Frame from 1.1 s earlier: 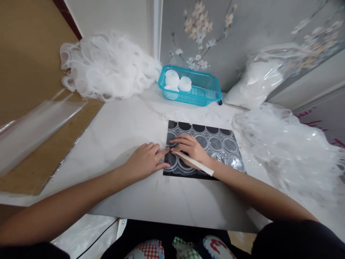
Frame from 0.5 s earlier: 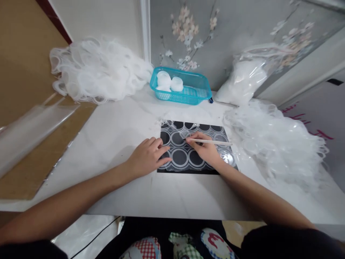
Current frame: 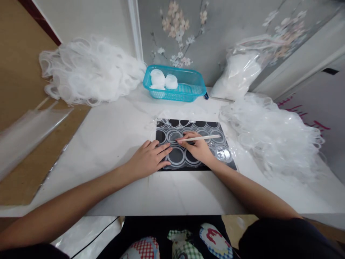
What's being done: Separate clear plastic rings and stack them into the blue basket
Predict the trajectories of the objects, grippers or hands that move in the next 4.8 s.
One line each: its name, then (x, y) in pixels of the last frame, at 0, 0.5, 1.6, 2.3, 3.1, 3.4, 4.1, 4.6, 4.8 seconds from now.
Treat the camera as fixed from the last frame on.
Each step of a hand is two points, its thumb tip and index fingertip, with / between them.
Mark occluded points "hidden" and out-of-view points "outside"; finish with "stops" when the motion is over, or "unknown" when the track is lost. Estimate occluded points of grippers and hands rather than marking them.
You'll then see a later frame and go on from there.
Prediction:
white pen-like tool: (199, 138) (200, 139) (217, 137) (210, 141) (226, 140) (226, 143) (228, 143) (256, 120) (246, 140)
small stack of clear plastic rings: (175, 137) (175, 138) (189, 136) (189, 136) (205, 135) (206, 135) (207, 135) (217, 134) (219, 134)
left hand: (169, 162)/(171, 149) (169, 163)/(171, 148) (186, 161)/(186, 147) (186, 161)/(186, 147) (201, 160)/(201, 147) (200, 161)/(199, 147) (200, 162)/(199, 147) (199, 162)/(199, 147) (210, 156)/(205, 146)
right hand: (179, 141)/(178, 142) (178, 142)/(177, 142) (195, 139)/(195, 142) (192, 143)/(191, 145) (209, 138)/(210, 143) (207, 141)/(207, 143) (209, 140)/(209, 143) (239, 117)/(232, 119) (227, 133)/(226, 137)

